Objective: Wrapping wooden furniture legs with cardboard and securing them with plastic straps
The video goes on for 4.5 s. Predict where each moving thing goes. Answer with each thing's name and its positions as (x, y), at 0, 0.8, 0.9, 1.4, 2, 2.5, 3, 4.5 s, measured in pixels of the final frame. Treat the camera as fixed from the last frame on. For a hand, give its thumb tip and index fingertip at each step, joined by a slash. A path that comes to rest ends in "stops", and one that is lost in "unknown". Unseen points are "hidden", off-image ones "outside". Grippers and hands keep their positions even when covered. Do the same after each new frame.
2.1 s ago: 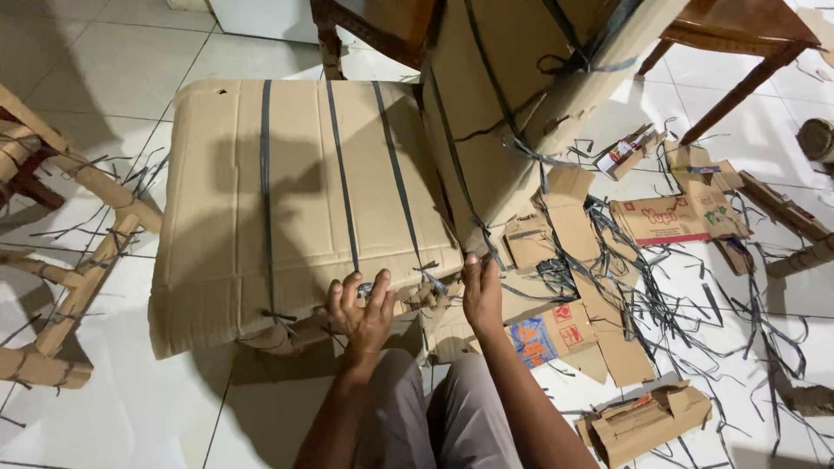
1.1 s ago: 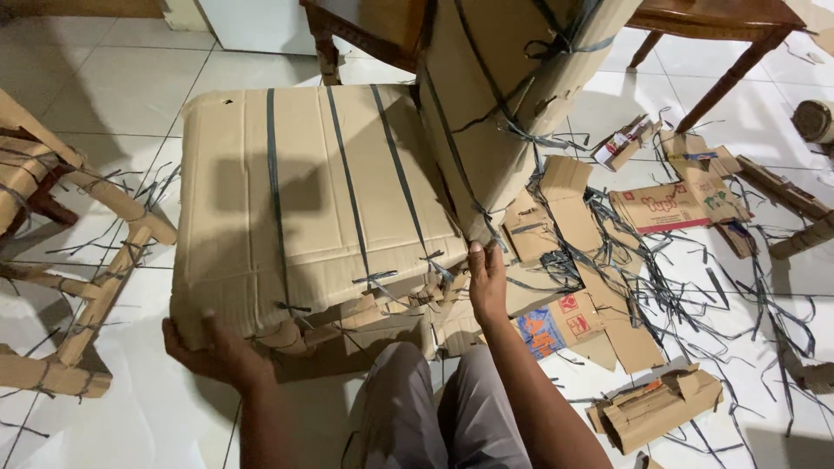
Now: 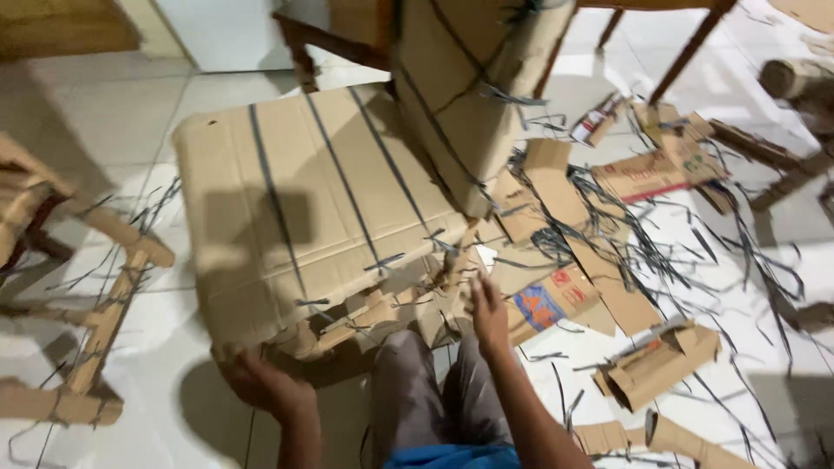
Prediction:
cardboard-wrapped chair: (365, 195) (600, 264) (600, 264) (600, 264) (600, 264) (600, 264) (600, 264) hidden
long plain cardboard strip: (693, 446) (693, 446) (693, 446) (693, 446) (693, 446) (693, 446) (693, 446) outside
left hand: (244, 351)/(228, 340) (466, 386)/(471, 381) (478, 393)/(482, 391) (529, 408)/(531, 410) (563, 427)/(566, 431) (562, 418)/(559, 422) (602, 424)/(602, 426) outside
right hand: (476, 284)/(477, 274) (571, 379)/(561, 378) (581, 392)/(573, 388) (592, 430)/(586, 427) (739, 463)/(737, 448) outside outside outside

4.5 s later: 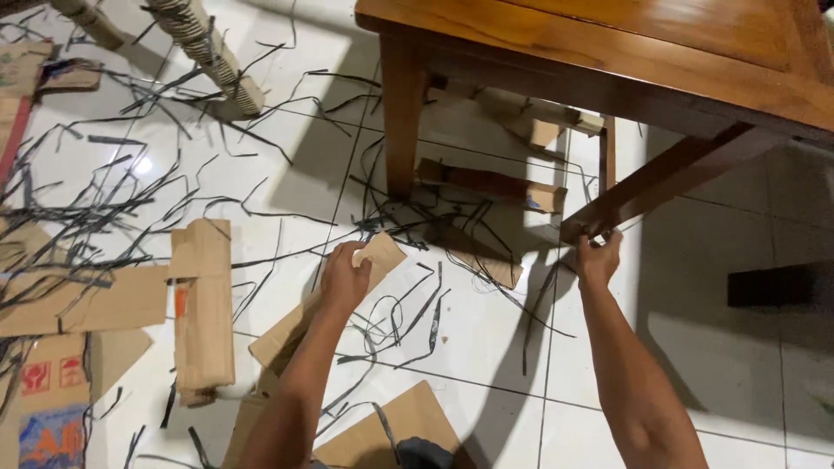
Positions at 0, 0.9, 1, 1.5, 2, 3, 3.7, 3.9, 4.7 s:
long plain cardboard strip: (321, 302) (372, 261) (372, 261) (372, 261) (372, 261) (372, 261) (372, 261) (372, 261) (325, 294)
small flat cardboard scrap: (480, 257) (480, 257) (480, 257) (480, 257) (480, 257) (480, 257) (480, 257) (478, 250) (394, 286)
tangled bunch of black straps: (424, 224) (444, 219) (445, 218) (443, 218) (442, 218) (440, 222) (435, 224) (419, 227) (365, 255)
left hand: (366, 262)/(363, 248) (393, 142)/(394, 153) (401, 142)/(397, 151) (418, 188)/(399, 173) (405, 204)/(391, 187) (409, 205)/(394, 189) (392, 210)/(392, 184) (367, 263)/(368, 234) (336, 276)/(328, 256)
right hand: (584, 237)/(607, 231) (583, 238)/(600, 233) (584, 237)/(598, 233) (580, 233)/(596, 229) (578, 237)/(593, 232) (578, 244)/(592, 240) (572, 250)/(589, 248) (518, 276)/(535, 261) (373, 316)/(378, 295)

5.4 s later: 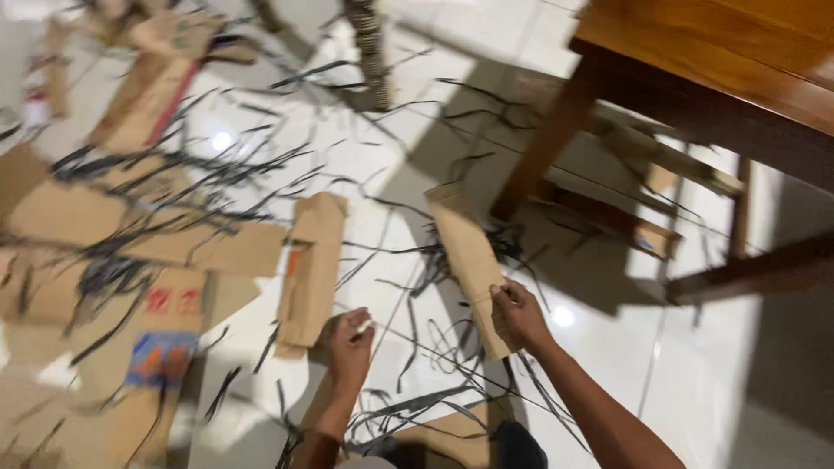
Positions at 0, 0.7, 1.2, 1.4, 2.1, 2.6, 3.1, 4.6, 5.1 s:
long plain cardboard strip: (472, 270) (458, 246) (495, 273) (502, 295) (542, 231) (528, 176) (545, 156) (555, 135) (551, 145)
folded cardboard with orange print: (310, 274) (306, 278) (322, 241) stops
left hand: (372, 324)/(365, 311) (323, 335)/(294, 317) (474, 286)/(460, 257) (507, 267)/(499, 258) (553, 239)/(523, 233) (527, 181)/(499, 164) (516, 176)/(517, 141) (568, 154)/(546, 80) (566, 157)/(558, 119)
right hand: (492, 289)/(498, 297) (483, 309)/(484, 273) (526, 317)/(514, 299) (528, 342)/(524, 312) (538, 294)/(562, 249) (525, 223)/(538, 224) (534, 194)/(547, 194) (554, 157)/(599, 141) (548, 160)/(582, 140)

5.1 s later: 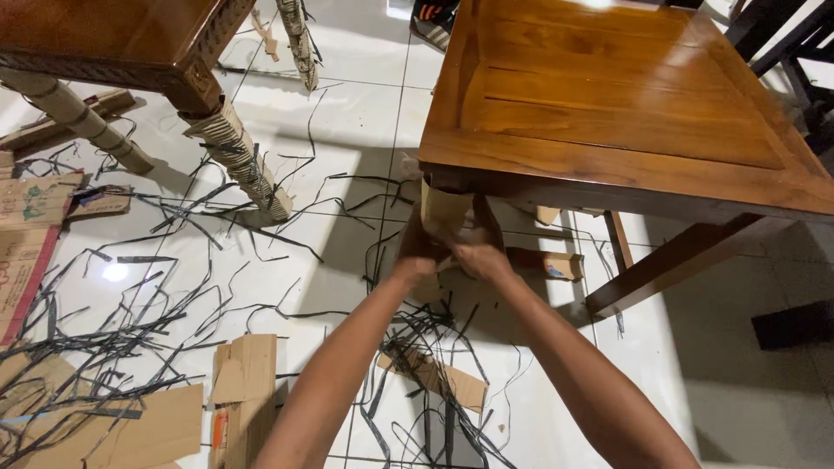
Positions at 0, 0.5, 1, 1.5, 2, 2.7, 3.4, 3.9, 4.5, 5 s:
long plain cardboard strip: (443, 221) (440, 221) (440, 221) (433, 226) (428, 238) (427, 232) (433, 227) (434, 226) stops
left hand: (456, 236)/(438, 204) (464, 246)/(439, 209) (466, 249)/(434, 211) (450, 268)/(415, 230) (411, 304)/(414, 292) (441, 271)/(426, 275) (452, 263)/(422, 236) (448, 263)/(431, 239) (437, 232)/(452, 248) (463, 228)/(436, 199)
right hand: (445, 235)/(467, 208) (407, 212)/(433, 200) (411, 211)/(441, 202) (413, 215)/(434, 204) (416, 213)/(440, 202) (419, 212)/(449, 201) (417, 216)/(450, 202) (436, 225)/(427, 205) (465, 263)/(469, 238) (451, 363)/(443, 358)

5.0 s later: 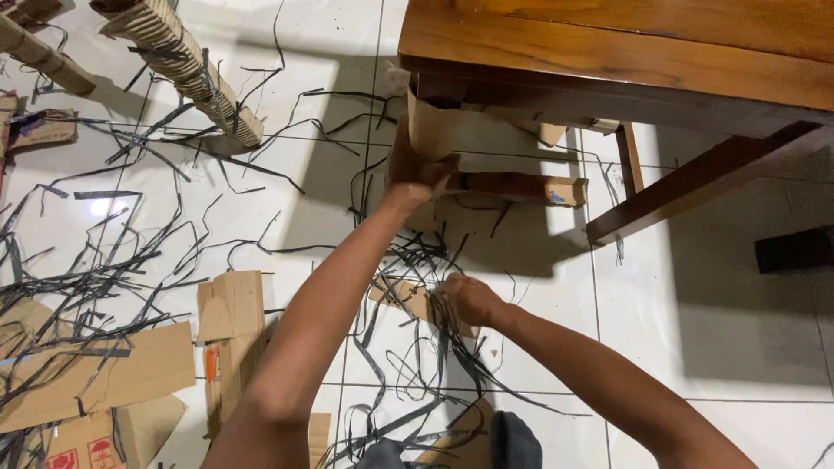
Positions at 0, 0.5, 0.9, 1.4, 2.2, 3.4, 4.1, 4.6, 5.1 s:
tangled bunch of black straps: (414, 267) (414, 267) (414, 267) (414, 267) (391, 419) stops
single black plastic strap: (450, 293) (523, 281) (568, 236) (538, 138) hidden (473, 272) (495, 255) (557, 157) (476, 147)
right hand: (446, 299)/(438, 293) (507, 250)/(498, 243) (555, 195)/(555, 191) (545, 184)/(538, 184) (324, 360)/(324, 359) (510, 226)/(508, 234) (464, 321)/(467, 317) (544, 159)/(539, 158) (469, 114)/(474, 116)

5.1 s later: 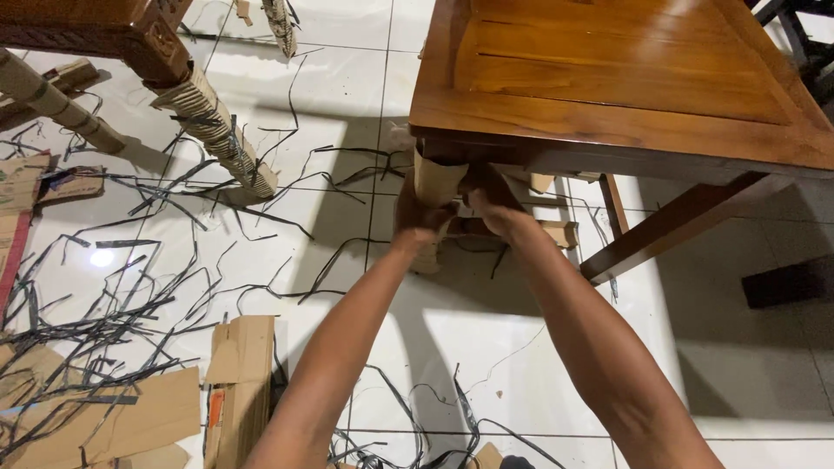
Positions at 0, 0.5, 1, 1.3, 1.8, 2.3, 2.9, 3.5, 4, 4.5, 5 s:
long plain cardboard strip: (437, 193) (436, 193) (435, 195) (432, 203) (431, 211) (430, 204) stops
single black plastic strap: (472, 195) (460, 194) (447, 198) (412, 193) (387, 201) (399, 206) (423, 205) (419, 210) stops
left hand: (456, 202)/(434, 173) (452, 200)/(438, 178) (454, 202)/(428, 172) (435, 185)/(410, 153) (404, 178)/(406, 177) (398, 189)/(403, 191) (417, 205)/(418, 207) (428, 201)/(426, 212) (429, 203)/(419, 223) (429, 208)/(420, 231) (426, 209)/(423, 227)
right hand: (465, 167)/(469, 169) (440, 187)/(430, 165) (415, 175)/(415, 165) (434, 181)/(419, 175) (423, 180)/(425, 167) (460, 193)/(436, 184) (459, 203)/(471, 218) (441, 233)/(440, 236) (438, 258)/(436, 263) (428, 198)/(423, 195) (433, 200)/(436, 198)

